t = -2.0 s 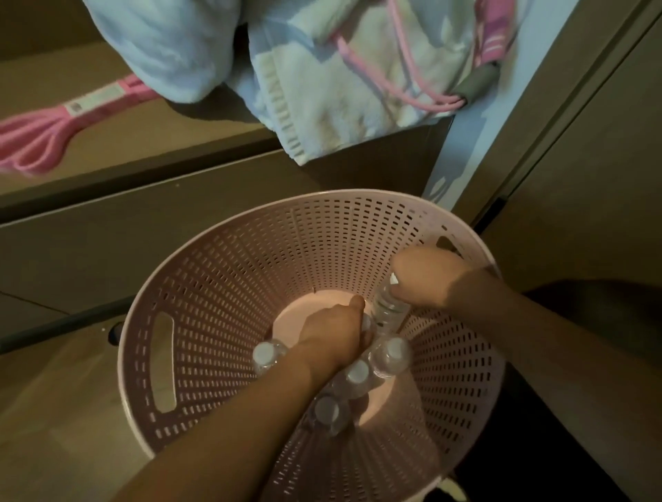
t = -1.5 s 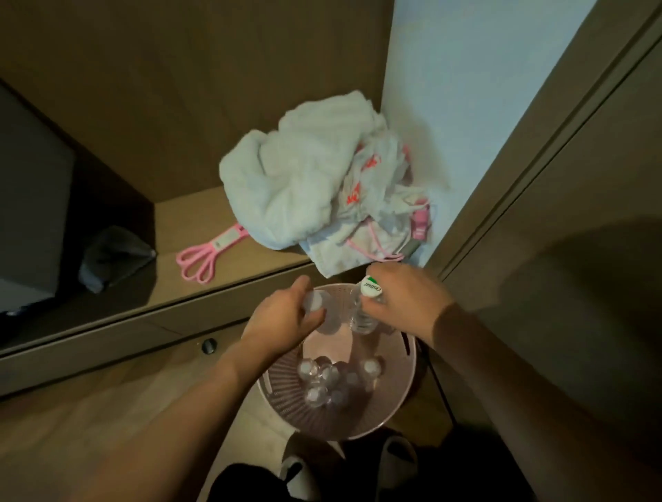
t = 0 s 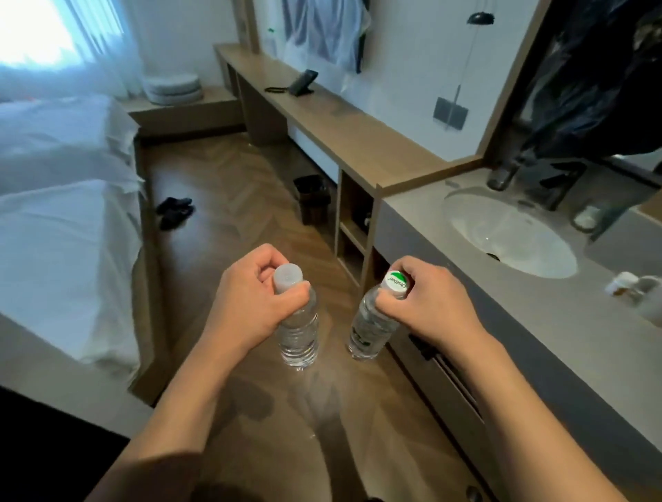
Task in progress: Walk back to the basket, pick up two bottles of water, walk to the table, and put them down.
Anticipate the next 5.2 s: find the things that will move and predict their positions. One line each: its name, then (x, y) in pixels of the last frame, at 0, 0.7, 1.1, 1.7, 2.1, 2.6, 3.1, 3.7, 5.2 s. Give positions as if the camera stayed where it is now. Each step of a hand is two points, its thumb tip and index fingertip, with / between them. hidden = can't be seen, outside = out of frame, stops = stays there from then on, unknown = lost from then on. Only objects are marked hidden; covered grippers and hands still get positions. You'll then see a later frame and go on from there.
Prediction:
clear water bottle with white cap: (296, 321) (217, 149) (186, 112) (163, 77) (148, 59) (136, 40) (138, 29) (146, 19) (231, 15)
water bottle with green-and-white cap: (374, 319) (253, 149) (219, 114) (188, 76) (169, 59) (154, 41) (154, 32) (158, 24) (237, 23)
left hand: (310, 286)/(290, 279) (216, 128)/(203, 129) (190, 100)/(180, 96) (164, 64)/(157, 62) (147, 47)/(142, 48) (136, 31)/(132, 32) (139, 23)/(135, 21) (149, 17)/(146, 15) (237, 18)/(236, 17)
right hand: (374, 295)/(385, 285) (251, 143)/(257, 139) (219, 110)/(224, 109) (184, 72)/(189, 72) (166, 54)/(169, 53) (152, 38)/(157, 39) (153, 31)/(156, 31) (160, 24)/(163, 23) (242, 28)/(244, 27)

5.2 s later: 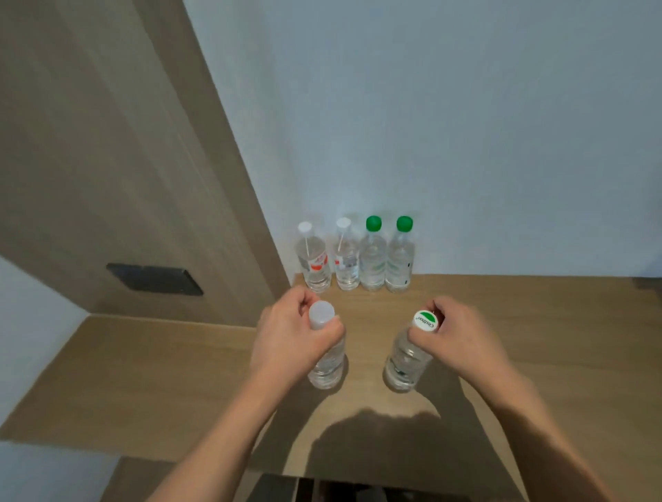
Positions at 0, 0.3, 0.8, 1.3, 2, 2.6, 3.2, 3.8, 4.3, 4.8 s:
clear water bottle with white cap: (326, 350) (382, 267) (364, 253) (320, 262) (316, 274) (308, 296) (296, 293) hidden hidden hidden
water bottle with green-and-white cap: (411, 354) (433, 273) (408, 269) (351, 256) (343, 268) (341, 281) (333, 266) hidden hidden hidden
left hand: (337, 320)/(317, 315) (389, 261)/(374, 255) (362, 250)/(350, 245) (315, 248)/(302, 249) (309, 253)/(299, 253) (303, 273)/(292, 270) (400, 258)/(397, 241) outside unknown
right hand: (408, 333)/(422, 328) (430, 271)/(442, 264) (397, 265)/(407, 260) (342, 250)/(349, 251) (340, 262)/(343, 257) (337, 269)/(340, 262) (463, 292)/(489, 252) outside unknown

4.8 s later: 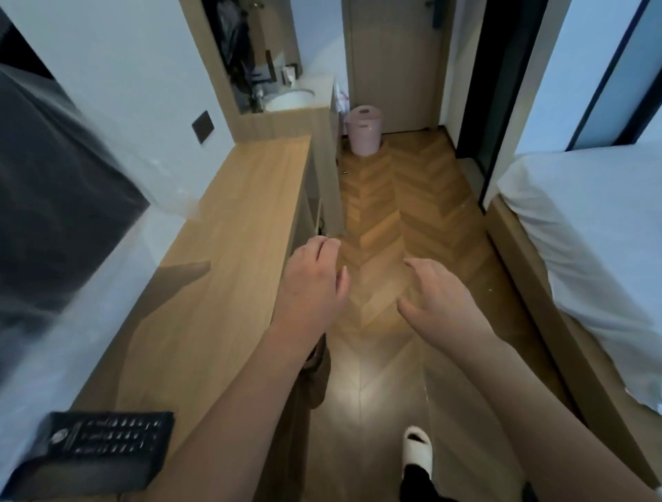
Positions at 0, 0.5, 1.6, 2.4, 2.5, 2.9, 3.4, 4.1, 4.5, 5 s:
water bottle with blue label: hidden hidden hidden hidden hidden hidden hidden hidden (364, 132) (359, 99)
left hand: (343, 270)/(335, 244) (388, 126)/(382, 113) (403, 37)/(399, 33) (403, 29)/(401, 27) (396, 35)/(394, 34) (378, 33)/(374, 33) (364, 44)/(361, 45) (365, 90)/(363, 94) (364, 132)/(361, 134) (360, 98)/(356, 100)
right hand: (397, 296)/(405, 257) (422, 140)/(426, 122) (425, 43)/(426, 34) (418, 30)/(419, 27) (414, 31)/(413, 28) (392, 30)/(390, 28) (374, 36)/(370, 35) (366, 86)/(361, 89) (367, 130)/(361, 133) (364, 99)/(358, 102)

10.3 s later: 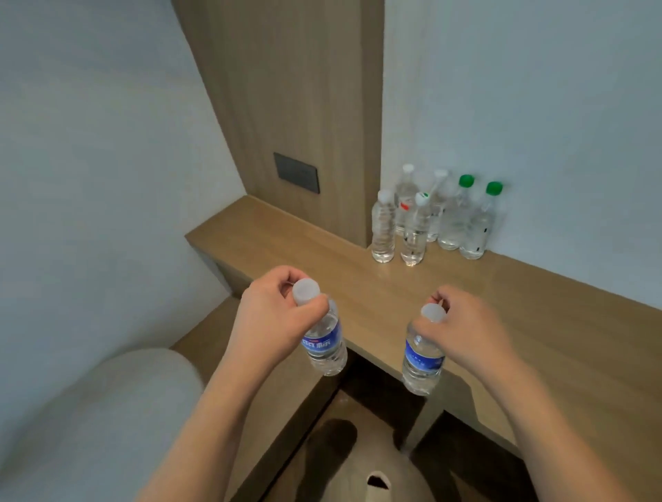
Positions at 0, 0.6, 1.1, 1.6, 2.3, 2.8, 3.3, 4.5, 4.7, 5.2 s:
water bottle with blue label: (322, 330) (355, 236) (360, 236) (359, 228) stops
water bottle with blue label: (424, 353) (432, 246) (436, 248) (445, 247) stops
left hand: (325, 297)/(313, 288) (361, 213)/(352, 209) (366, 205)/(361, 201) (439, 203)/(443, 191) unknown
right hand: (413, 322)/(428, 316) (427, 213)/(440, 214) (435, 214)/(449, 219) (487, 235)/(519, 219) unknown

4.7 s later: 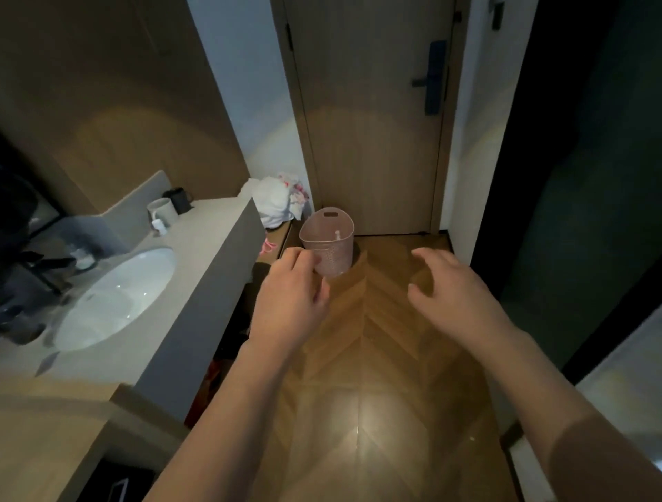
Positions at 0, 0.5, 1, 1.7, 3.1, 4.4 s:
clear ribbed water bottle with white cap: hidden hidden hidden (330, 153) (320, 206) (349, 180)
clear water bottle with white cap: hidden hidden (340, 240) (340, 240) (323, 197) (330, 170)
left hand: (327, 278)/(322, 258) (348, 172)/(343, 167) (349, 139)/(344, 137) (316, 145)/(307, 144) (321, 199)/(317, 202) (339, 152)/(346, 158)
right hand: (406, 285)/(413, 247) (390, 170)/(392, 156) (384, 140)/(383, 132) (338, 138)/(331, 137) (323, 198)/(319, 198) (323, 165)/(313, 168)

